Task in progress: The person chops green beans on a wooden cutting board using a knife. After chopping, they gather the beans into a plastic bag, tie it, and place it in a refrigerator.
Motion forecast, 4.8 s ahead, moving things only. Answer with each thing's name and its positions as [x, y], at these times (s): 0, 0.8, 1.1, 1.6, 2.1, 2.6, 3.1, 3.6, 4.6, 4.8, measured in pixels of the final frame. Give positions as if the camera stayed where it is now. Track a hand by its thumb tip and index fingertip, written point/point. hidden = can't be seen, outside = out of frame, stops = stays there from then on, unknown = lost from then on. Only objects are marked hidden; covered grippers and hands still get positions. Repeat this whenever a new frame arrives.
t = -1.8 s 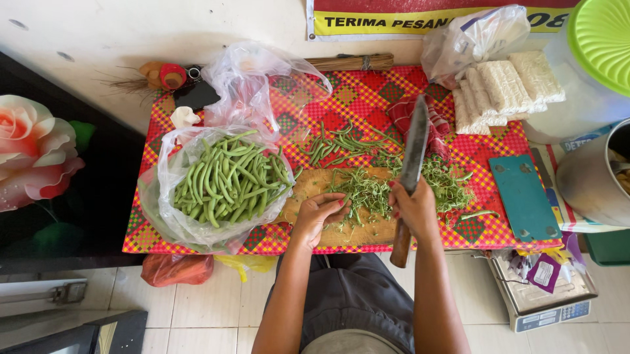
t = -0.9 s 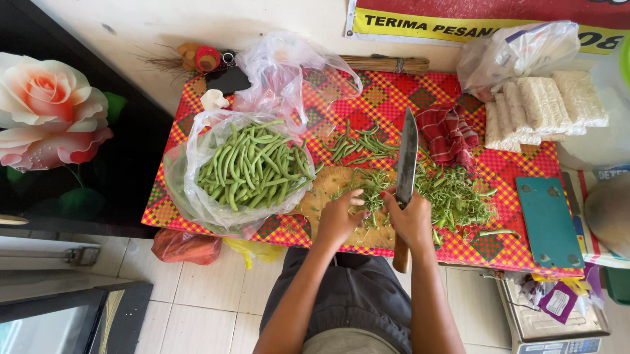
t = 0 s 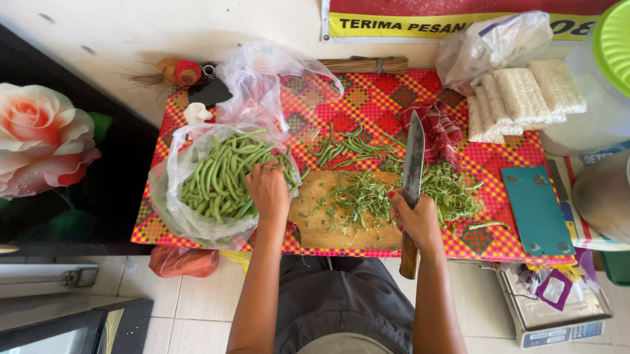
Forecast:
large knife with wooden handle: [411, 195] [428, 206] [429, 209] [422, 197] [384, 201] [387, 207] [379, 204] [378, 197] [384, 205] [410, 194]
green bean: hidden hidden [371, 154] [363, 175] [360, 202] [359, 204] [340, 187] [345, 190] [356, 194] [303, 179]
left hand: [280, 172]/[282, 165] [371, 146]/[378, 141] [367, 155]/[370, 151] [371, 180]/[372, 171] [361, 205]/[363, 200] [359, 204]/[358, 196] [340, 192]/[336, 181] [350, 194]/[347, 186] [354, 200]/[363, 196] [299, 185]/[294, 178]
right hand: [394, 194]/[390, 195] [411, 203]/[405, 204] [413, 206]/[407, 206] [412, 198]/[423, 181] [381, 204]/[383, 194] [372, 207]/[373, 210] [367, 206]/[362, 196] [365, 201]/[366, 194] [369, 216]/[369, 215] [393, 200]/[387, 195]

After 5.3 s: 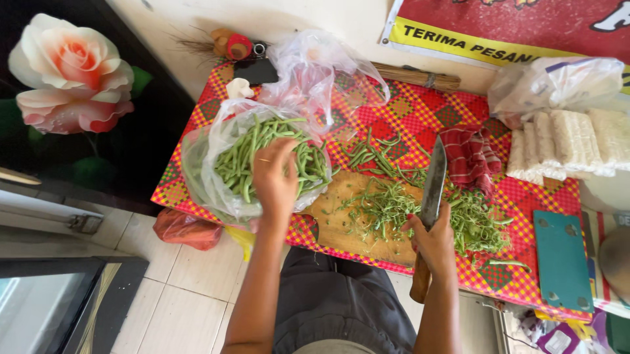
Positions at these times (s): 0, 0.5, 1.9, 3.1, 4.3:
large knife with wooden handle: [428, 218] [441, 233] [435, 231] [391, 216] [455, 228]
green bean: hidden hidden [394, 178] [345, 186] hidden
left hand: [290, 156]/[293, 143] [380, 172]/[394, 169] [388, 189]/[391, 186] [353, 195]/[351, 184] [410, 163]/[410, 166]
right hand: [413, 219]/[430, 204] [426, 227]/[451, 216] [423, 225]/[437, 213] [383, 215]/[385, 197] [438, 220]/[450, 209]

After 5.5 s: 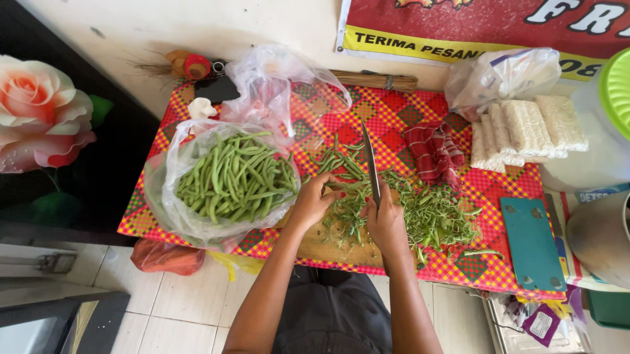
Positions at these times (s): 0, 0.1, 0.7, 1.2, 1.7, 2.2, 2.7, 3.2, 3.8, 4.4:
large knife with wooden handle: [377, 197] [374, 198] [369, 209] [365, 209] [371, 213] [357, 214] [363, 223] [364, 233] [410, 224] [429, 228]
green bean: [346, 186] [345, 189] [342, 201] [338, 210] [332, 195] [317, 202] [336, 221] [328, 204] hidden hidden
left hand: [343, 194]/[337, 186] [341, 197]/[334, 188] [330, 208]/[335, 197] [332, 211]/[336, 203] [336, 207]/[335, 197] [331, 205]/[322, 198] [342, 217]/[338, 216] [332, 214]/[334, 203] [254, 183]/[259, 171] [267, 164]/[269, 153]
right hand: [371, 200]/[378, 182] [367, 201]/[372, 186] [358, 208]/[369, 193] [350, 212]/[354, 209] [358, 212]/[359, 212] [347, 218]/[348, 212] [351, 221]/[354, 220] [352, 234]/[350, 233] [396, 226]/[390, 221] [417, 219]/[416, 211]

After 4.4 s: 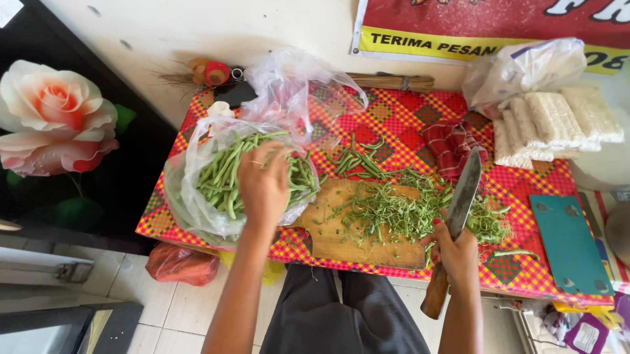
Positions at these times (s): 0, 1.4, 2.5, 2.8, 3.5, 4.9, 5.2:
large knife with wooden handle: [452, 232] [415, 209] [393, 205] [413, 207] [388, 223] [474, 250] [460, 244]
green bean: hidden [371, 190] [370, 221] [361, 203] [361, 241] hidden hidden
left hand: [283, 164]/[286, 152] [367, 189]/[370, 183] [370, 225]/[371, 220] [360, 209]/[364, 203] [375, 233]/[370, 234] [343, 204]/[358, 191] [343, 180]/[349, 177]
right hand: [438, 222]/[437, 215] [402, 212]/[404, 192] [386, 210]/[390, 205] [403, 206]/[401, 205] [377, 229]/[377, 214] [453, 245]/[461, 234] [441, 241]/[446, 229]

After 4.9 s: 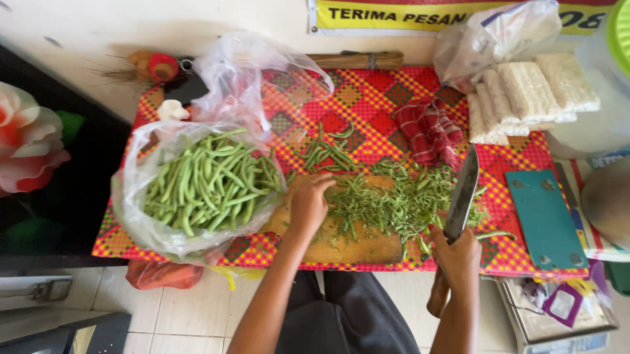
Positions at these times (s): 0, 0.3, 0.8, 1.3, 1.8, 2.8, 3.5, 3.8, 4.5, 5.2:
large knife with wooden handle: [454, 230] [442, 224] [430, 202] [353, 196] [358, 191] [383, 196] [366, 199] [369, 198] [378, 199] [367, 205]
green bean: hidden hidden [348, 148] [307, 181] [324, 198] [329, 178] [323, 209] [327, 207] [343, 200] [339, 197]
left hand: [320, 194]/[334, 180] [319, 168]/[325, 163] [346, 165]/[346, 158] [325, 183]/[321, 177] [343, 195]/[339, 188] [328, 197]/[339, 195] [332, 210]/[338, 210] [339, 208]/[339, 205] [344, 206]/[347, 195] [334, 202]/[331, 195]
right hand: [433, 227]/[441, 214] [421, 223]/[426, 210] [407, 201]/[407, 185] [342, 196]/[345, 186] [349, 197]/[351, 190] [375, 197]/[374, 189] [361, 204]/[361, 186] [365, 201]/[368, 193] [368, 199]/[370, 200] [359, 209]/[352, 197]

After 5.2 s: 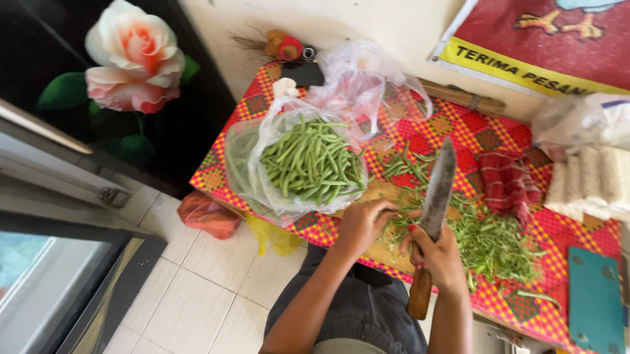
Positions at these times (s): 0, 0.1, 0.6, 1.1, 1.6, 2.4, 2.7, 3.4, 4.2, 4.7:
large knife with wooden handle: [431, 228] [426, 230] [415, 227] [454, 233] [507, 275] [524, 197] [523, 198] [535, 200] stops
short green bean piece: [371, 179] [371, 179] [371, 179] [371, 179] [371, 179] [371, 179] [371, 179] [371, 179] [355, 190] [391, 223]
pile of green bean trimmings: [407, 224] [407, 224] [407, 224] [407, 224] [407, 224] [407, 224] [407, 224] [420, 230] [439, 229] [443, 231]
left hand: [395, 214]/[395, 208] [391, 212]/[391, 205] [389, 214]/[390, 208] [305, 145]/[294, 128] [385, 208]/[387, 196] [390, 224]/[395, 217] [390, 223]/[396, 217] [347, 213]/[353, 203] [339, 203]/[338, 183] [378, 221]/[379, 208]
right hand: [415, 229]/[411, 216] [413, 230]/[411, 214] [405, 227]/[404, 219] [437, 230]/[441, 213] [491, 271]/[495, 260] [510, 196]/[545, 177] [510, 196]/[548, 176] [356, 223]/[356, 207] [369, 187]/[362, 178] [412, 221]/[408, 214]

